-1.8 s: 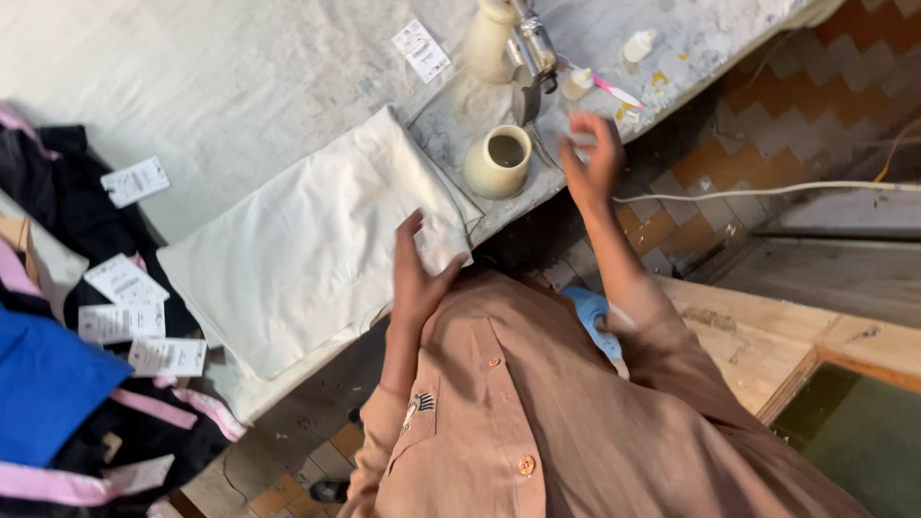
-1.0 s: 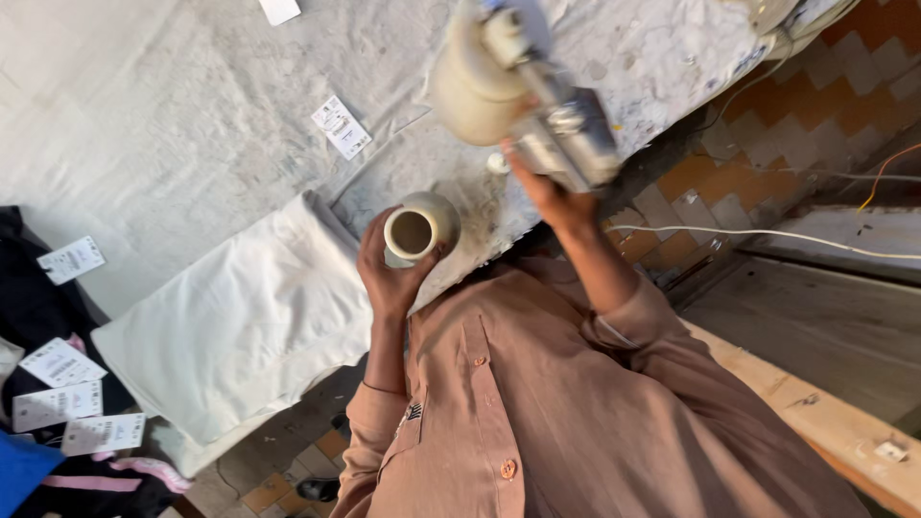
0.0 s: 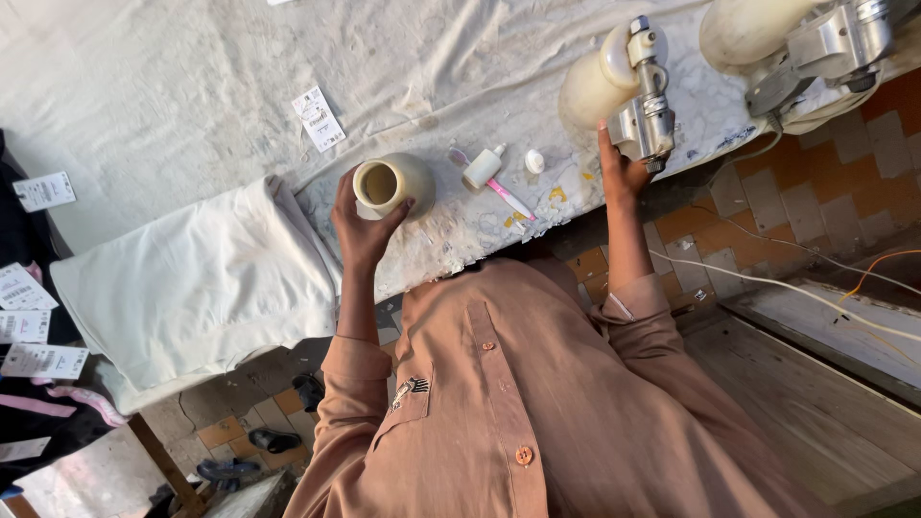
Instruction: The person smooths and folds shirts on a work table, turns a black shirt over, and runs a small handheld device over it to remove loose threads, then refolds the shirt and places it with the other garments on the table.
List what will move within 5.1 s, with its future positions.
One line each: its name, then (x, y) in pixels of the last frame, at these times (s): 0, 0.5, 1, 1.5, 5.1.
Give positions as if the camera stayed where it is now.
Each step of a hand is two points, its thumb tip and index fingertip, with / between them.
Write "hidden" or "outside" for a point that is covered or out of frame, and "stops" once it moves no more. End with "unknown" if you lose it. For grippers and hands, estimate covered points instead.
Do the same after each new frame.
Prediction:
metal spray gun with cream tank: (619, 95) (623, 74) stops
small cream dropper bottle: (482, 168) (487, 160) (508, 130) (503, 116) (503, 116)
left hand: (410, 199)/(377, 167) (499, 206)/(476, 169) (521, 146)/(512, 114) (515, 174)/(483, 112) unknown
right hand: (601, 120)/(643, 104) (611, 165)/(675, 150) (604, 204)/(623, 191) (606, 207)/(625, 197) (204, 227)/(176, 161)

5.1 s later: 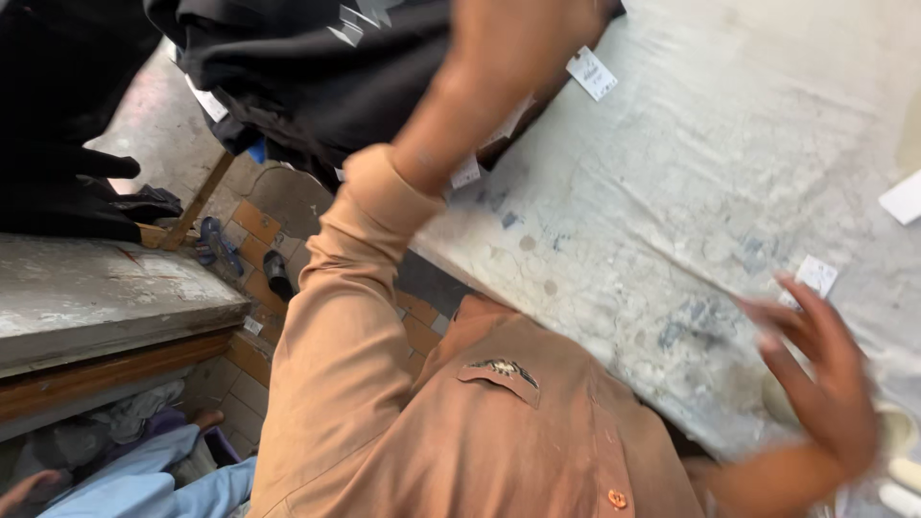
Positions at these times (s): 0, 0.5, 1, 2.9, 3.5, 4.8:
black MIAMI hoodie: hidden (597, 248) (652, 269) (659, 256) (635, 279) hidden
right hand: (765, 351)/(788, 287) (704, 287)/(718, 239) (715, 290)/(816, 251) (891, 297)/outside (704, 429)/(698, 433) outside

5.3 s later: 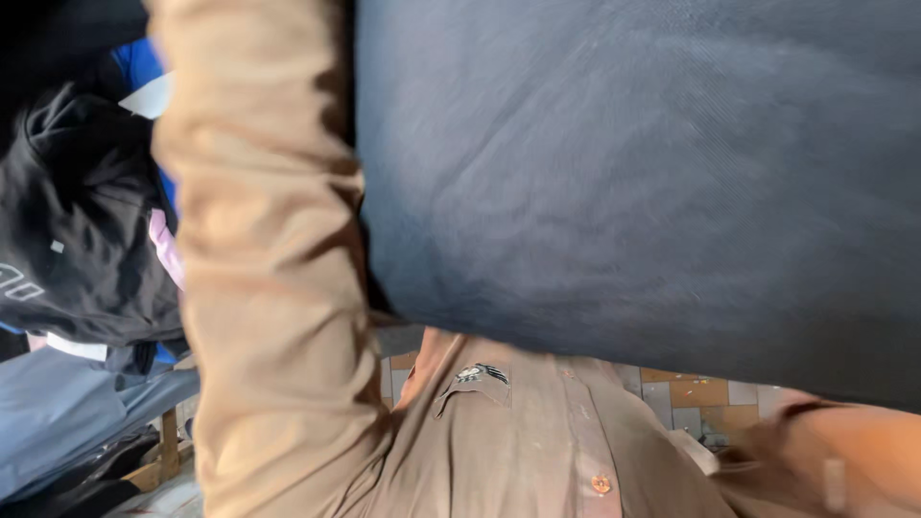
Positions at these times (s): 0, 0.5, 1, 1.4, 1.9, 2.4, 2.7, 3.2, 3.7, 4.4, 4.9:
black hoodie with pink stripes: (597, 180) (571, 198) (580, 221) (587, 278) (577, 205) (555, 214) (530, 204) (469, 230) (502, 205) (538, 250) (532, 199)

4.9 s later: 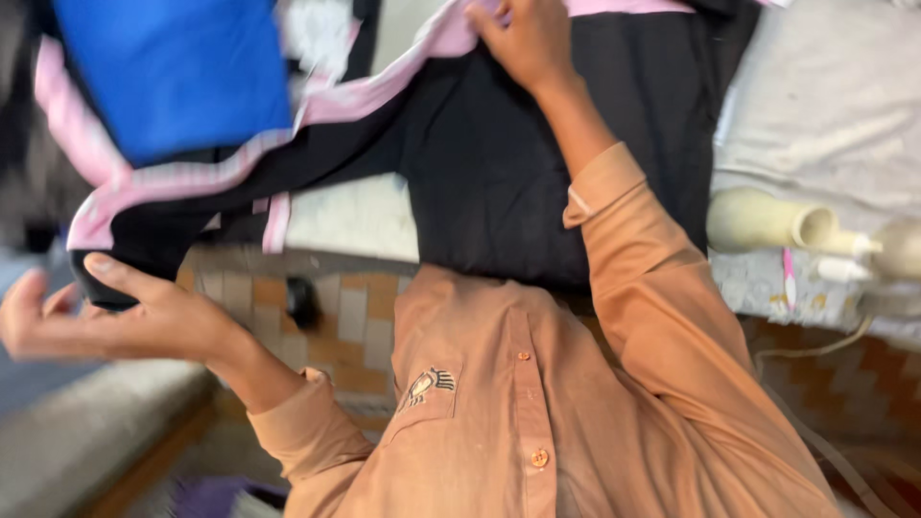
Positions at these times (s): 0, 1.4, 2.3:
black hoodie with pink stripes: (540, 151) (530, 138) (515, 161)
left hand: (74, 255)/(50, 278) (393, 189)/(393, 166) (353, 278)/(334, 261)
right hand: (485, 11)/(504, 6) (610, 186)/(628, 163) (624, 198)/(618, 184)

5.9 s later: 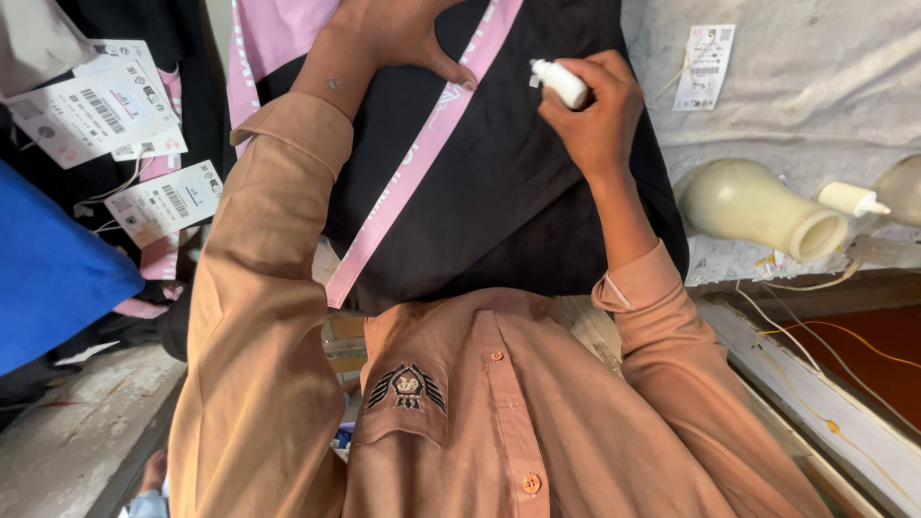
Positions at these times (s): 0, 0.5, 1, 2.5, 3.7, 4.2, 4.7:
small white dropper bottle: (561, 82) (828, 350) (806, 228) (846, 234) stops
pink and white toothbrush: (791, 243) (791, 243) (791, 243) (541, 96) (561, 79) (528, 115) (531, 112)
right hand: (542, 96)/(552, 70) (798, 336)/(829, 352) (801, 220)/(830, 234) (558, 101)/(559, 76) (568, 98)/(558, 70) (546, 115)/(536, 89) (542, 109)/(536, 88)

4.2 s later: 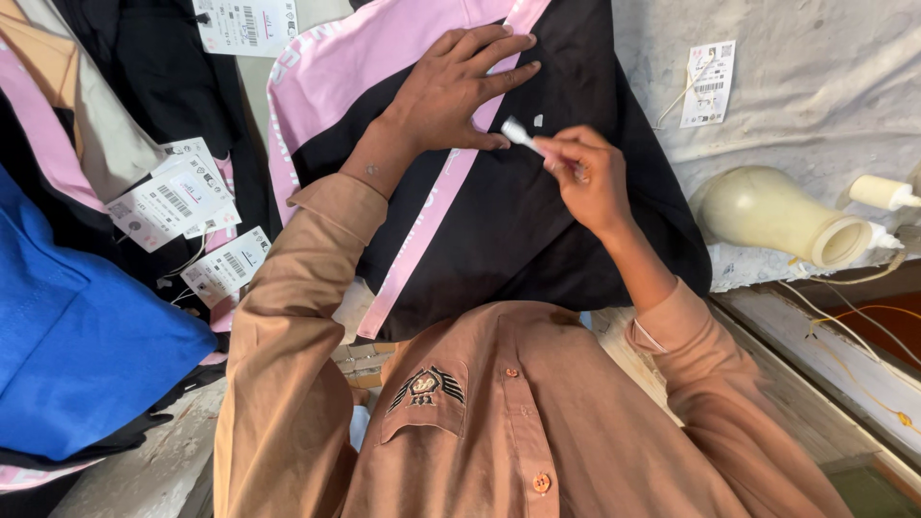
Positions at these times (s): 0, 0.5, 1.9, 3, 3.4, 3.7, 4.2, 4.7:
pink and white toothbrush: (540, 148) (542, 145) (569, 100) (539, 128) (541, 135) (636, 79) (649, 105) (649, 105)
left hand: (500, 146)/(535, 67) (493, 156)/(532, 54) (483, 151)/(537, 39) (478, 148)/(536, 28) (474, 146)/(535, 20) (492, 130)/(536, 38) (501, 119)/(538, 63) (502, 117)/(539, 62)
right hand: (555, 150)/(543, 128) (552, 144)/(544, 127) (566, 86)/(558, 84) (550, 109)/(549, 99) (549, 130)/(547, 120) (628, 106)/(646, 84) (535, 104)/(539, 102) (669, 63)/(672, 72)

